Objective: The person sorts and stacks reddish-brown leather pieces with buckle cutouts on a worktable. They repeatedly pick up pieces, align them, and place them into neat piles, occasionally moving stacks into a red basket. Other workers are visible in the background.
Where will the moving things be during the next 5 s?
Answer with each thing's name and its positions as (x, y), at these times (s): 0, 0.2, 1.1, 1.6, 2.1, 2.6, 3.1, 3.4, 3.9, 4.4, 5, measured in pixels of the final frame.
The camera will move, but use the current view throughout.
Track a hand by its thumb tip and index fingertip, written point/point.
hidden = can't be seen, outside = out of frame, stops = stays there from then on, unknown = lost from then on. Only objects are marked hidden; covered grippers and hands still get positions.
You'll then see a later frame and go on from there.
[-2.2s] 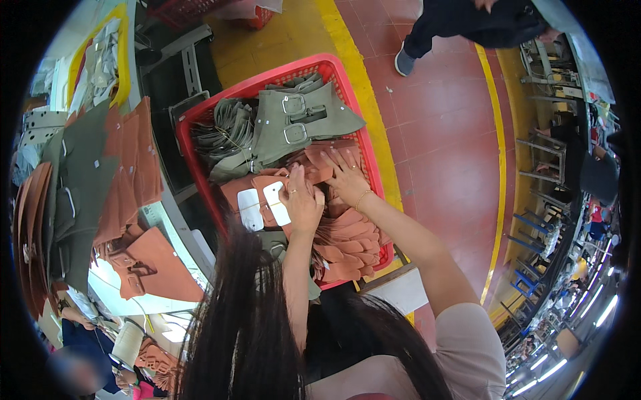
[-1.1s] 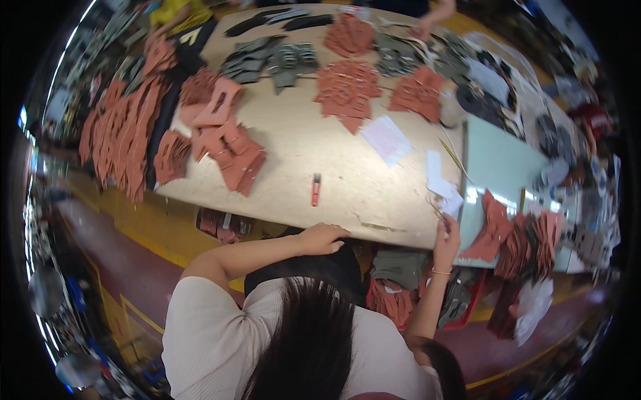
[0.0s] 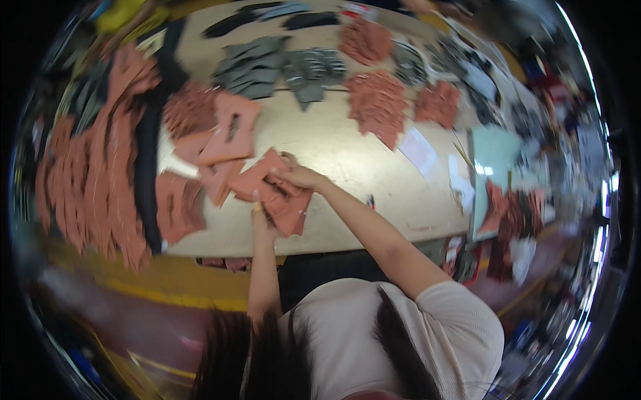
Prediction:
stack of reddish-brown leather pieces with straps: (273, 190) (275, 191) (331, 198) (341, 197) (328, 198) (355, 198) (355, 198) (355, 198) (343, 197) (346, 196) (370, 219)
thin rubber band: hidden hidden hidden (460, 199) (440, 179) (349, 148) (347, 181) (346, 195) (338, 202) (340, 208) hidden
left hand: (254, 192)/(270, 186) (252, 189)/(268, 182) (324, 183)/(331, 187) (328, 183)/(347, 189) (318, 181)/(319, 184) (355, 151)/(353, 148) (320, 136)/(326, 113) (295, 196)/(301, 159) (308, 198)/(298, 181) (307, 182)/(319, 186) (320, 189)/(335, 192)
right hand: (270, 173)/(282, 153) (270, 172)/(284, 154) (446, 197)/(447, 198) (465, 196)/(463, 197) (439, 179)/(443, 179) (338, 167)/(332, 131) (367, 154)/(361, 110) (386, 194)/(378, 148) (366, 199)/(361, 159) (352, 195)/(357, 163) (387, 215)/(388, 171)

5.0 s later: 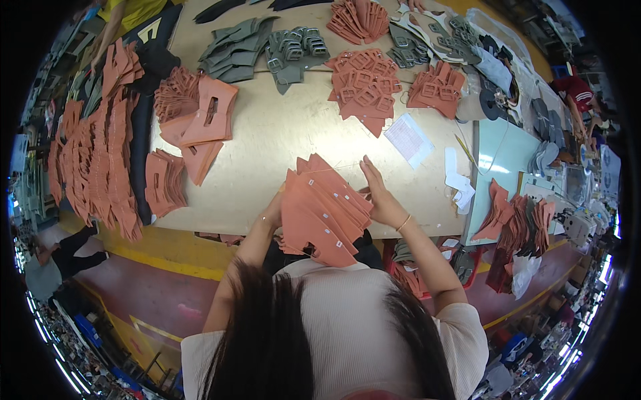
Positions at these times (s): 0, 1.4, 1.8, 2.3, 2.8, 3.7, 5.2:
stack of reddish-brown leather pieces with straps: (322, 212) (208, 297) (195, 298) (192, 249) (199, 234) (207, 236) (207, 236)
stack of salmon leather pieces with cutouts: (211, 111) (211, 111) (211, 111) (211, 111) (211, 111) (211, 111) (234, 224)
left hand: (289, 174)/(308, 178) (198, 301)/(214, 287) (203, 293)/(214, 278) (198, 226)/(208, 228) (220, 221)/(206, 218) (243, 267)/(239, 259) (210, 234)/(221, 210)
right hand: (358, 207)/(359, 160) (228, 253)/(232, 251) (223, 283)/(219, 260) (219, 239)/(219, 239) (232, 228)/(233, 229) (247, 247)/(250, 242) (224, 198)/(224, 191)

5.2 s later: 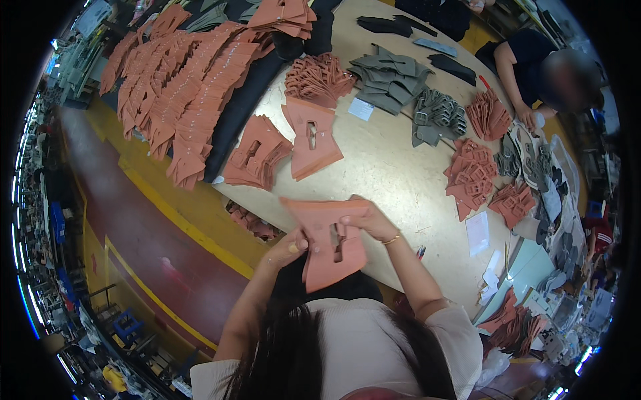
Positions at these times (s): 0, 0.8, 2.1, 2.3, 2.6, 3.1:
stack of salmon leather pieces with cutouts: (332, 240) (293, 232) (317, 220) (318, 216) (316, 207) (356, 236)
thin stack of salmon leather pieces with cutouts: (312, 137) (312, 138) (356, 219) (369, 236) (450, 271) (538, 274)
left hand: (306, 239)/(314, 217) (281, 240)/(293, 228) (317, 198)/(333, 223) (323, 197)/(332, 217) (332, 194)/(332, 208) (371, 224)/(371, 238)
right hand: (343, 215)/(341, 206) (319, 122)/(322, 109) (368, 217)/(365, 214) (380, 238)/(376, 231) (452, 282)/(452, 272) (528, 284)/(526, 277)

